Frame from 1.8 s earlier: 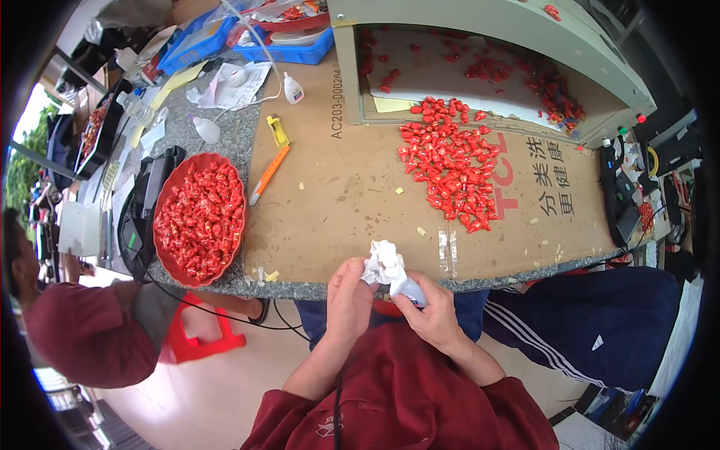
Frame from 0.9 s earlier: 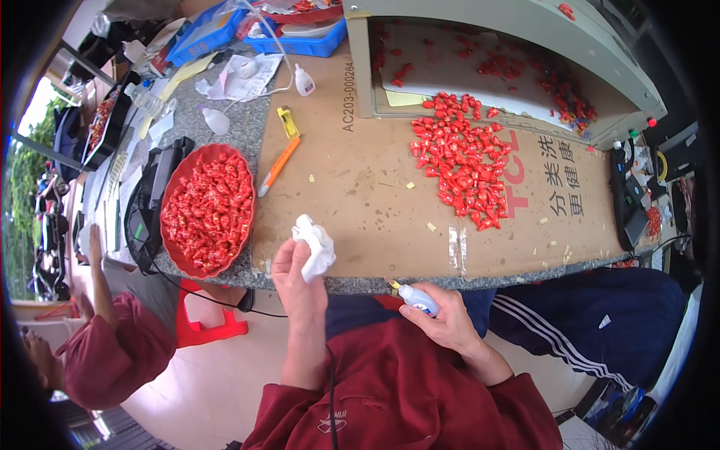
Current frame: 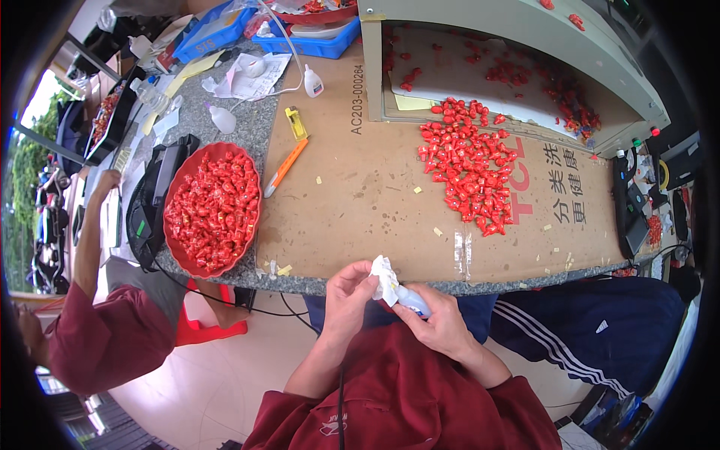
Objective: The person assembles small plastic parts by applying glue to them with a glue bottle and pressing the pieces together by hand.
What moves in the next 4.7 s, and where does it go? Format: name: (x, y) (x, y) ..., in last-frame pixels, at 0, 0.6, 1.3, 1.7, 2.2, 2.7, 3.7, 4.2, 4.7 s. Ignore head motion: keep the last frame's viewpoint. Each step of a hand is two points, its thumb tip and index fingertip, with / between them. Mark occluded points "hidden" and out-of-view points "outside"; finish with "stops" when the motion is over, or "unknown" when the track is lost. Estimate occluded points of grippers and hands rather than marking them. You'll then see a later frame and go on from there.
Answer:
crumpled white tissue: (384, 279) (302, 179) stops
white glue bottle with yellow nozzle: (412, 300) (432, 293) (511, 242) (499, 229) (496, 230) (498, 229) (458, 253) (463, 274) (457, 283)
small red plastic part: hidden hidden hidden hidden hidden hidden (428, 260) (405, 264) (406, 263)
left hand: (374, 276)/(377, 266) (294, 218)/(284, 203) (462, 161)/(454, 130) (451, 165)/(448, 146) (455, 105)/(455, 99) (432, 121)/(434, 113) (419, 262)/(426, 249) (408, 273)/(407, 256) (405, 270)/(407, 253)
right hand: (398, 308)/(402, 291) (419, 302)/(422, 282) (498, 237)/(504, 227) (485, 226)/(491, 215) (483, 227)/(490, 216) (485, 226)/(492, 215) (438, 259)/(443, 241) (448, 279)/(457, 258) (439, 292)/(450, 267)

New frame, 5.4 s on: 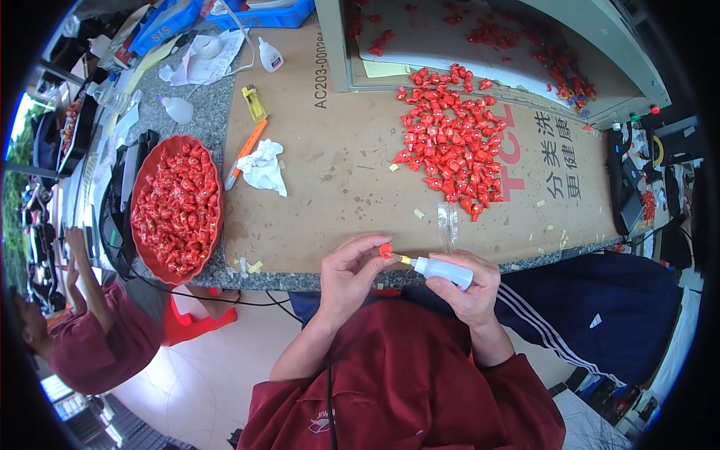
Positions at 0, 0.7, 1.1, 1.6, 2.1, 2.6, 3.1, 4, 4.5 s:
white glue bottle with yellow nozzle: (444, 271) (447, 270) (448, 264) (448, 261) (395, 204) (388, 202) stops
small red plastic part: (386, 250) (382, 246) (384, 247) (385, 248) (370, 256) (370, 255) (376, 259) (410, 273) (409, 280)
small red plastic part: hidden hidden hidden hidden hidden hidden (427, 179) (420, 269) (417, 275)
left hand: (387, 259)/(387, 239) (385, 255)/(382, 235) (384, 257)/(384, 234) (387, 259)/(387, 235) (374, 269)/(370, 245) (374, 267)/(370, 246) (380, 271)/(377, 249) (409, 280)/(410, 261) (405, 283)/(408, 273)
right hand: (427, 281)/(435, 256) (428, 280)/(437, 254) (430, 276)/(439, 249) (428, 272)/(437, 247) (390, 215)/(394, 190) (414, 119)/(417, 111) (435, 180)/(429, 172) (425, 272)/(419, 259) (420, 279)/(417, 268)

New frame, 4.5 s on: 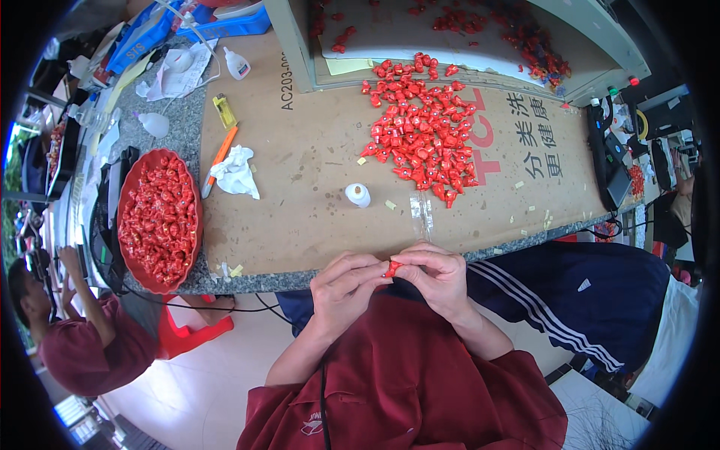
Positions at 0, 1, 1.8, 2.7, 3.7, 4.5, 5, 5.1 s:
white glue bottle with yellow nozzle: (358, 196) (358, 196) (358, 196) (402, 232) (412, 263) stops
small red plastic part: hidden hidden hidden (378, 247) (357, 249) (354, 247) stops
left hand: (384, 276)/(385, 265) (374, 274)/(370, 260) (212, 242)/(190, 227) (373, 253)/(374, 235) (354, 258)/(353, 239) (354, 256)/(352, 238) stops
right hand: (398, 270)/(394, 259) (388, 266)/(382, 255) (372, 211)/(377, 182) (390, 240)/(396, 211) (396, 276)/(403, 247) stops

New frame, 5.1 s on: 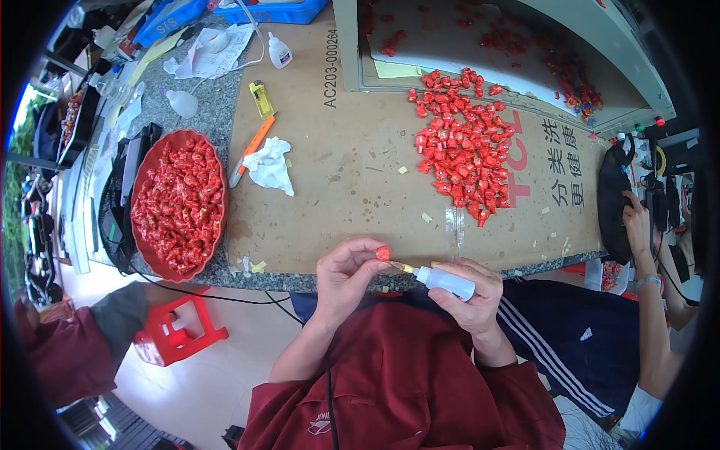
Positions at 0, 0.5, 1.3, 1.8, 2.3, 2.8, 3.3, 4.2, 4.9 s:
white glue bottle with yellow nozzle: (447, 282) (449, 275) (419, 221) (403, 204) stops
small red plastic part: (382, 253) (384, 256) (373, 259) (376, 259) (373, 258) (404, 270) (415, 278) (409, 283) (389, 273)
small red plastic part: hidden hidden hidden hidden hidden (431, 266) (425, 273) (417, 278) (400, 268)
left hand: (383, 260)/(380, 244) (382, 263)/(382, 245) (373, 271)/(372, 252) (377, 268)/(370, 250) (374, 268)/(369, 250) (402, 280)/(399, 261) (411, 284)/(412, 271) (406, 288)/(406, 277) (385, 281)/(383, 269)
right hand: (427, 291)/(439, 264) (430, 283)/(441, 257) (406, 228)/(414, 201) (394, 218)/(404, 191) (427, 112)/(438, 112) (435, 267)/(431, 255) (427, 276)/(425, 264) (418, 281)/(413, 271) (412, 270)/(411, 253)

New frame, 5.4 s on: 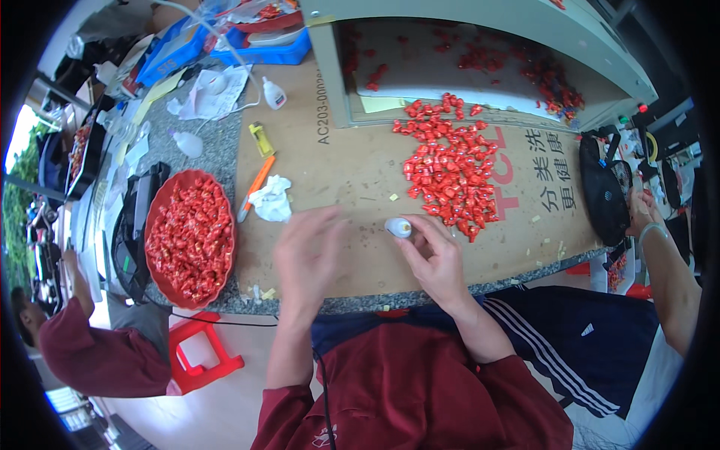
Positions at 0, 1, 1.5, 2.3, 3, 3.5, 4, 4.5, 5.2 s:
white glue bottle with yellow nozzle: (399, 228) (420, 275) (438, 281) (436, 289) (441, 291) (441, 284) (448, 275) (425, 290) (438, 274)
small red plastic part: hidden (393, 286) (387, 281) (386, 280) (383, 277) (383, 279) (383, 277) (373, 280) (375, 280)
left hand: (337, 227)/(332, 210) (387, 287)/(383, 281) (383, 288)/(384, 272) (384, 287)/(385, 269) (382, 285)/(381, 266) (379, 284)/(381, 266) (381, 287)/(381, 265) (375, 287)/(368, 270) (379, 288)/(372, 272)
right hand: (400, 242)/(409, 219) (403, 284)/(409, 263) (424, 292)/(432, 264) (425, 301)/(429, 277) (428, 301)/(433, 280) (429, 296)/(435, 273) (434, 287)/(440, 263) (416, 301)/(421, 279) (426, 289)/(431, 261)

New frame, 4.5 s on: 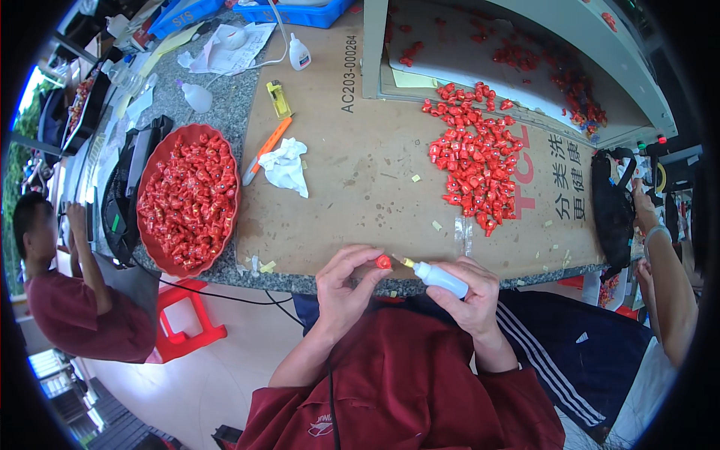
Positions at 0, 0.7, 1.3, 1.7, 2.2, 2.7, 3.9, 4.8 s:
white glue bottle with yellow nozzle: (441, 279) (456, 263) (413, 213) (413, 213) (413, 213) (413, 213) (413, 213) (420, 218)
small red plastic part: (384, 262) (385, 262) (376, 262) (381, 263) (415, 275) (420, 280) hidden hidden
left hand: (384, 269)/(380, 251) (388, 271)/(384, 253) (378, 273)/(374, 253) (382, 270)/(381, 253) (404, 280)/(413, 262) (419, 287)/(420, 271) unknown
right hand: (427, 289)/(435, 267) (438, 277)/(446, 249) (431, 209)/(439, 183) (422, 105)/(432, 106) (439, 276)/(436, 262) (434, 279)/(431, 266) (427, 281)/(422, 272) (414, 231)/(423, 210)

